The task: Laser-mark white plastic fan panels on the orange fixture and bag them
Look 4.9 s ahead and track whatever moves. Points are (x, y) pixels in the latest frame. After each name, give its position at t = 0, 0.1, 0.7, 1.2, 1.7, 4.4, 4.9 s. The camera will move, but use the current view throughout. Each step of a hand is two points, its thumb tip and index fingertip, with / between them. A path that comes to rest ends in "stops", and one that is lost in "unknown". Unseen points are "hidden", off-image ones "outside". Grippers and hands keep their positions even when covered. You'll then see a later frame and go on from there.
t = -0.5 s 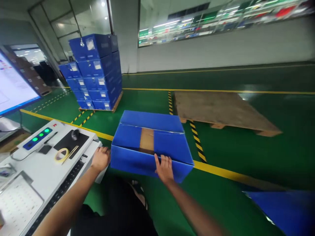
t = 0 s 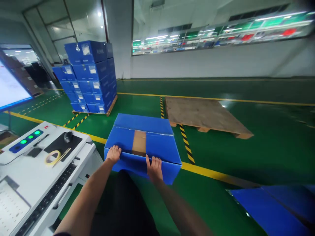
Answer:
left hand: (118, 158)/(120, 152) (119, 158)/(120, 152) (116, 161)/(115, 156) (138, 158)/(133, 158) (123, 143)/(120, 143) (120, 136)/(114, 138) unknown
right hand: (149, 169)/(146, 156) (149, 168)/(146, 156) (144, 169)/(144, 161) (141, 145)/(140, 141) (148, 122)/(154, 113) unknown

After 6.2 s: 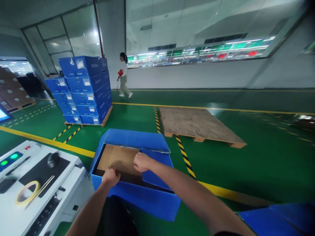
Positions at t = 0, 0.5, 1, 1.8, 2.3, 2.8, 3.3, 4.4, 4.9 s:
blue corrugated plastic box: (134, 172) (135, 172) (137, 171) (137, 169) (136, 159) (138, 161) (138, 166) (135, 164) (133, 162)
right hand: (134, 168)/(137, 165) (186, 154)/(194, 156) unknown

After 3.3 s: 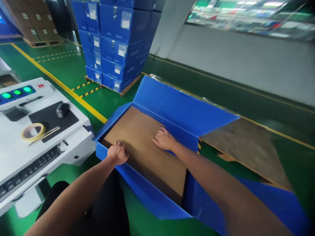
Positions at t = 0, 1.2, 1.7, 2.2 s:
blue corrugated plastic box: (150, 154) (148, 151) (147, 147) (146, 148)
right hand: (153, 141)/(157, 142) (190, 150)/(195, 144) unknown

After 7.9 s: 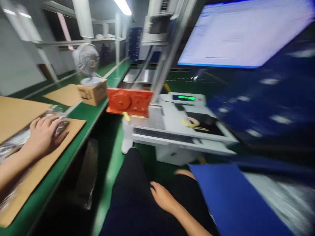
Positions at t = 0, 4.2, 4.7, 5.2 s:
white plastic fan panel: hidden (147, 154) (151, 162) (145, 169)
clear plastic bag: hidden (146, 153) (151, 162) (147, 168)
left hand: (69, 132)/(64, 122) (78, 133)/(88, 137) (105, 148)/(105, 154) (106, 155)/(107, 159)

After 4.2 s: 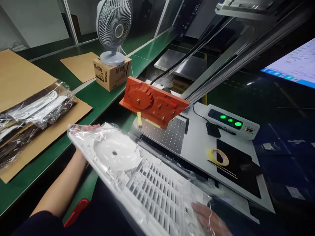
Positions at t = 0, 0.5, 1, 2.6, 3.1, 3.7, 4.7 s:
white plastic fan panel: (143, 180) (144, 187) (135, 188) (189, 158) (161, 119) (155, 108) (151, 105)
clear plastic bag: (143, 178) (144, 187) (137, 188) (94, 165) (113, 134) (120, 117) (120, 117)
left hand: (76, 125)/(85, 133) (103, 143)/(102, 148) (103, 147)/(103, 151) (77, 162)/(77, 164) (112, 108)/(117, 112) (125, 99)/(120, 98) (125, 97)/(121, 99)

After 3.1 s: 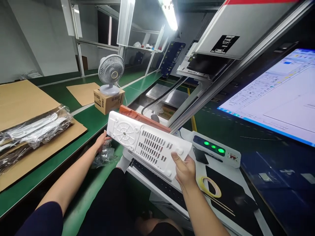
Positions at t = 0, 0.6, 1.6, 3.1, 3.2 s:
white plastic fan panel: (147, 143) (144, 132) (141, 129) (136, 123) (136, 123)
clear plastic bag: (104, 156) (112, 139) (113, 138) hidden (110, 140)
left hand: (106, 130)/(110, 134) (118, 122)/(114, 121) (119, 121)/(115, 122) unknown
right hand: (171, 151)/(171, 143) (165, 145)/(165, 144) (166, 140)/(167, 141) (177, 168)/(180, 164) (182, 185)/(182, 181)

